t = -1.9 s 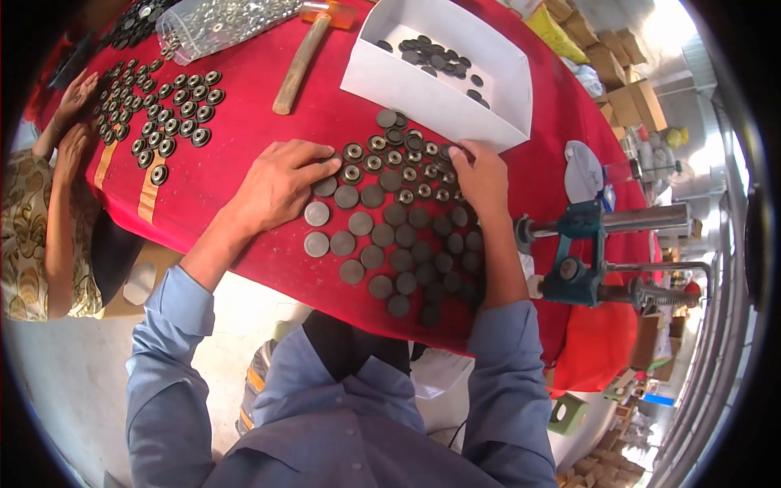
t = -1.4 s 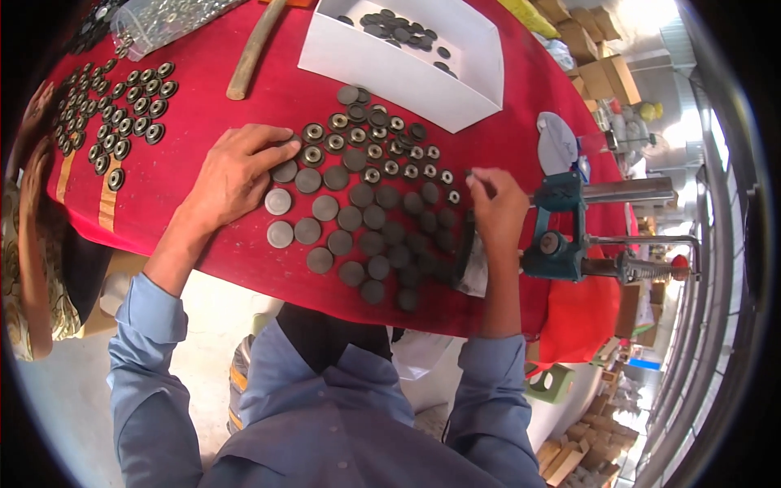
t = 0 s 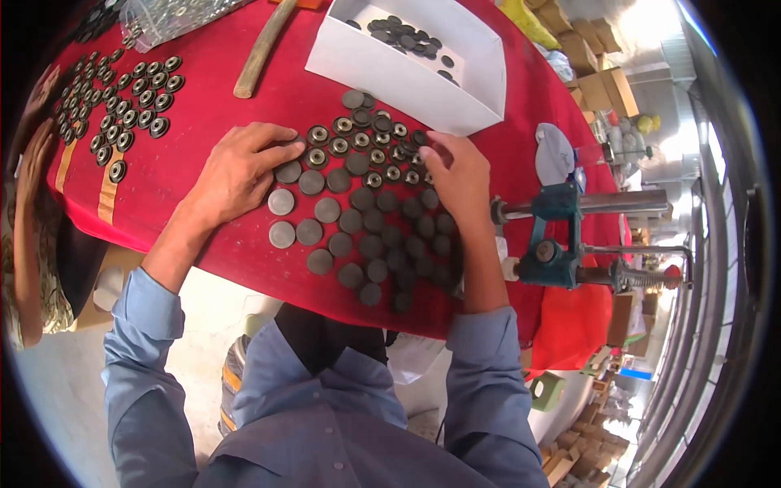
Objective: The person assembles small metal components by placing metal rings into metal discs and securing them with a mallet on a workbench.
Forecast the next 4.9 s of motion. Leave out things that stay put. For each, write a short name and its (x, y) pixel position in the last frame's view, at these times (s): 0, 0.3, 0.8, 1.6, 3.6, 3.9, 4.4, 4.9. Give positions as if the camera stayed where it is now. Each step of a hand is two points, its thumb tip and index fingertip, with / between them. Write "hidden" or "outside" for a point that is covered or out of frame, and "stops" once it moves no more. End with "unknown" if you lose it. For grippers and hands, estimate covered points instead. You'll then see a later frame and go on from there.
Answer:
dark metal disc: (353, 99) (353, 99) (353, 99) (353, 99) (353, 99) (353, 99) (363, 99) (311, 136)
dark metal disc: (419, 138) (419, 138) (419, 138) (419, 138) (412, 178) hidden hidden hidden
left hand: (265, 167)/(298, 143) (271, 168)/(302, 145) (273, 166)/(303, 145) (270, 167)/(302, 144) (264, 163)/(297, 141) (290, 138)/(304, 121) (339, 108)/(357, 101) (298, 144)/(307, 125)
right hand: (425, 153)/(432, 137) (428, 148)/(427, 136) (390, 171)/(385, 160) (382, 201)/(377, 185) (404, 195)/(397, 172) (399, 205)/(392, 172) (389, 201)/(388, 173) (386, 199)/(385, 171)

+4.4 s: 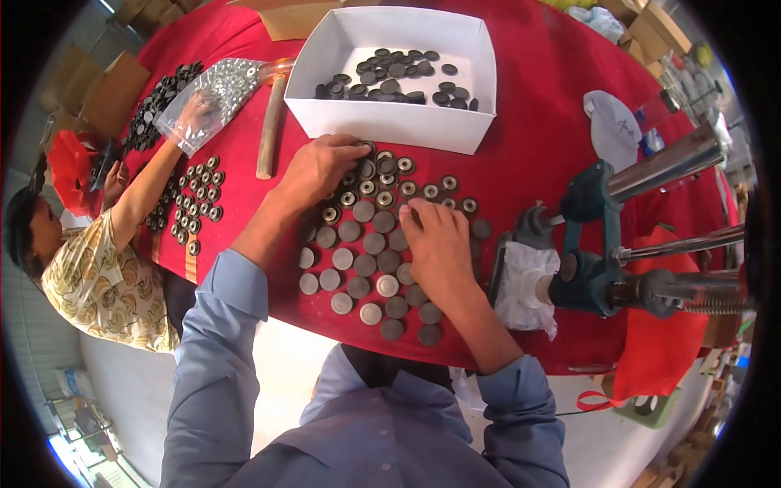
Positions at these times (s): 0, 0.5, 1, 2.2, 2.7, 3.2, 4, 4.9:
dark metal disc: (362, 146) (329, 194) hidden (323, 192) (323, 192) (323, 192) hidden hidden
dark metal disc: (364, 149) (364, 149) (364, 149) (364, 149) (364, 149) (364, 149) (364, 149) (349, 196)
left hand: (350, 160)/(364, 148) (323, 203)/(326, 184) (302, 224)/(325, 190) (313, 213)/(314, 201) (314, 224)/(322, 211) (309, 230)/(325, 214) (338, 165)/(338, 145) (336, 199)/(343, 186)

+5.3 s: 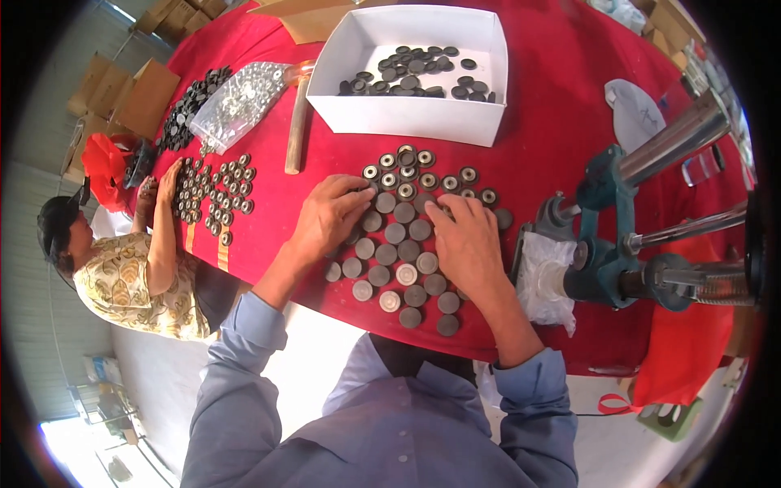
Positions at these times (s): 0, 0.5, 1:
right hand: (440, 232)/(431, 206) (425, 174)/(424, 152) (408, 162)/(409, 148)

